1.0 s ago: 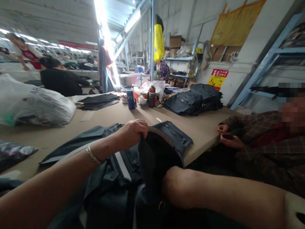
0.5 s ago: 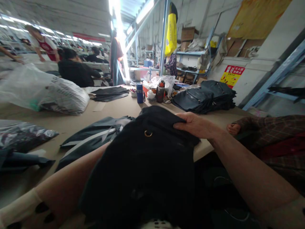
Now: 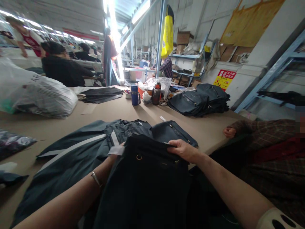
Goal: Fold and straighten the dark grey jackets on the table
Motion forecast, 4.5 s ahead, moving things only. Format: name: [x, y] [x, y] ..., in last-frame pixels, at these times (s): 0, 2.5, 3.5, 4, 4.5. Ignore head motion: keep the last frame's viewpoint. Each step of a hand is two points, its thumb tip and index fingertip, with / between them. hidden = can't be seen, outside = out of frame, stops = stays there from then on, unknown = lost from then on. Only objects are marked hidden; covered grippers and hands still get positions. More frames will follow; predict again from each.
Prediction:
dark grey fabric piece with gold rings: [145, 181] hidden [141, 203] [187, 138] [181, 144]
dark grey fabric piece with gold rings: [123, 132] [123, 132] [123, 132] [126, 155] [130, 151]

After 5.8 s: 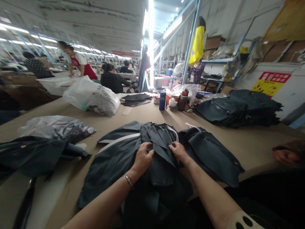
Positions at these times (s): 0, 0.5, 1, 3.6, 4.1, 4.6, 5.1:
dark grey fabric piece with gold rings: [160, 153] [156, 154] [155, 152] [199, 201] [219, 152] [221, 159] [221, 159]
dark grey fabric piece with zipper: hidden hidden hidden hidden [161, 153] [156, 154] [151, 154]
left hand: [153, 150]/[152, 145] [149, 142]/[149, 145] [155, 142]/[154, 146] unknown
right hand: [169, 146]/[170, 144] [167, 144]/[165, 144] [162, 149]/[165, 154] [183, 156]/[184, 159] [231, 130]/[233, 128] [164, 143]/[165, 142] [168, 143]/[168, 141]

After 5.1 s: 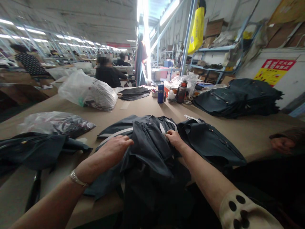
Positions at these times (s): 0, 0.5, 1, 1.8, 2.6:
dark grey fabric piece with zipper: [150, 145] [150, 144] [146, 154] [149, 146] [166, 151]
left hand: [127, 146]/[133, 148] [148, 158]/[149, 155] [138, 157]/[136, 160] [120, 131]/[120, 132] [164, 145]/[165, 139]
right hand: [166, 134]/[166, 133] [151, 153]/[149, 153] [154, 148]/[154, 142] [165, 123]/[160, 121] [186, 152]/[177, 149]

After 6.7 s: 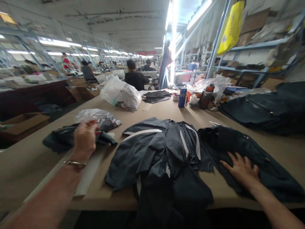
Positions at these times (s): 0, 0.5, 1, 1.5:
dark grey fabric piece with long pale stripe: [136, 155] [150, 163] [178, 179] [171, 176]
right hand: [224, 163]/[228, 153] [219, 175]/[218, 162] [178, 156]/[176, 143] [185, 161]/[182, 157]

